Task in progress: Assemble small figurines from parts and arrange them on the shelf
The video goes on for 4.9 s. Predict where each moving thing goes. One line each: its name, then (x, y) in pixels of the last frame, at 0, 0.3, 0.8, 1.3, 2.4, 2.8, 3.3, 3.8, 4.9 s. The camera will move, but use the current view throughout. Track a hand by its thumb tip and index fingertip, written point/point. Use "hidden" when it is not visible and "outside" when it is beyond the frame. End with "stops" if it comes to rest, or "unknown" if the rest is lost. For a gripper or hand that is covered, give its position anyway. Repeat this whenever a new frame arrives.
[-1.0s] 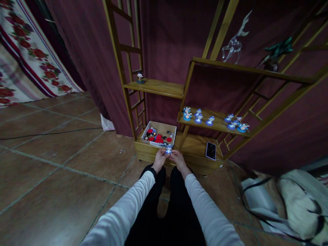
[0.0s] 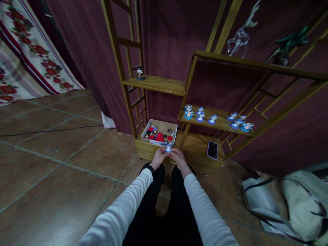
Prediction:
blue and white figurine on round base: (169, 148) (169, 149) (169, 149) (169, 149) (169, 148) (169, 150) (169, 150) (172, 152) (176, 152)
left hand: (170, 154)/(167, 151) (171, 154)/(167, 151) (172, 155)/(171, 150) (171, 155)/(170, 148) (172, 155)/(170, 150) (171, 156)/(170, 148) (171, 155)/(170, 147) (169, 156)/(172, 147) (168, 157)/(174, 149)

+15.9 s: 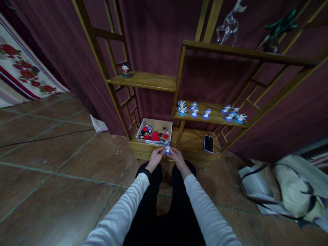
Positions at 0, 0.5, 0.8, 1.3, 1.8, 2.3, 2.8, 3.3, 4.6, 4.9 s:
right hand: (170, 149)/(169, 149) (169, 153)/(168, 148) (169, 154)/(168, 148) (169, 151)/(169, 144) (168, 151)/(168, 142) (167, 155)/(166, 146) (168, 156)/(167, 148) (169, 157)/(167, 149) (169, 151)/(168, 148) (170, 151)/(167, 149)

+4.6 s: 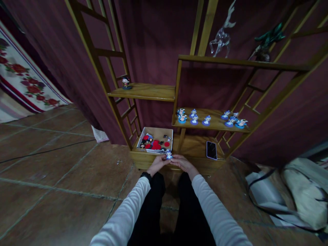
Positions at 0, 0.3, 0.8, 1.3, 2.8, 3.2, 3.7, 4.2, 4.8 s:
blue and white figurine on round base: (169, 156) (168, 156) (171, 156) (174, 156) (214, 113) stops
right hand: (172, 161)/(169, 157) (172, 161)/(169, 158) (171, 160)/(171, 157) (172, 159)/(174, 156) (215, 115)/(211, 111) (216, 115)/(212, 112) (216, 111)/(214, 107) (218, 119)/(216, 117) (167, 146)/(165, 146)

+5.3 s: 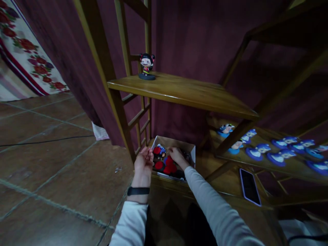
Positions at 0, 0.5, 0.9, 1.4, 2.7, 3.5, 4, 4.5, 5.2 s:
small blue and white figurine body: hidden (162, 147) (177, 150) (190, 158) (189, 155) (183, 151) (182, 153) stops
round blue figurine base: hidden hidden hidden hidden (171, 154) (177, 153) (177, 157) stops
left hand: (149, 151)/(147, 148) (148, 149)/(146, 145) (155, 150)/(155, 147) (168, 160)/(170, 162) (171, 155)/(171, 153) (178, 153)/(176, 153) (177, 153)/(175, 154) stops
right hand: (170, 151)/(167, 150) (161, 150)/(163, 151) (176, 153)/(177, 150) (192, 160)/(192, 155) (192, 155)/(190, 152) (183, 154)/(183, 147) (182, 155)/(182, 148) stops

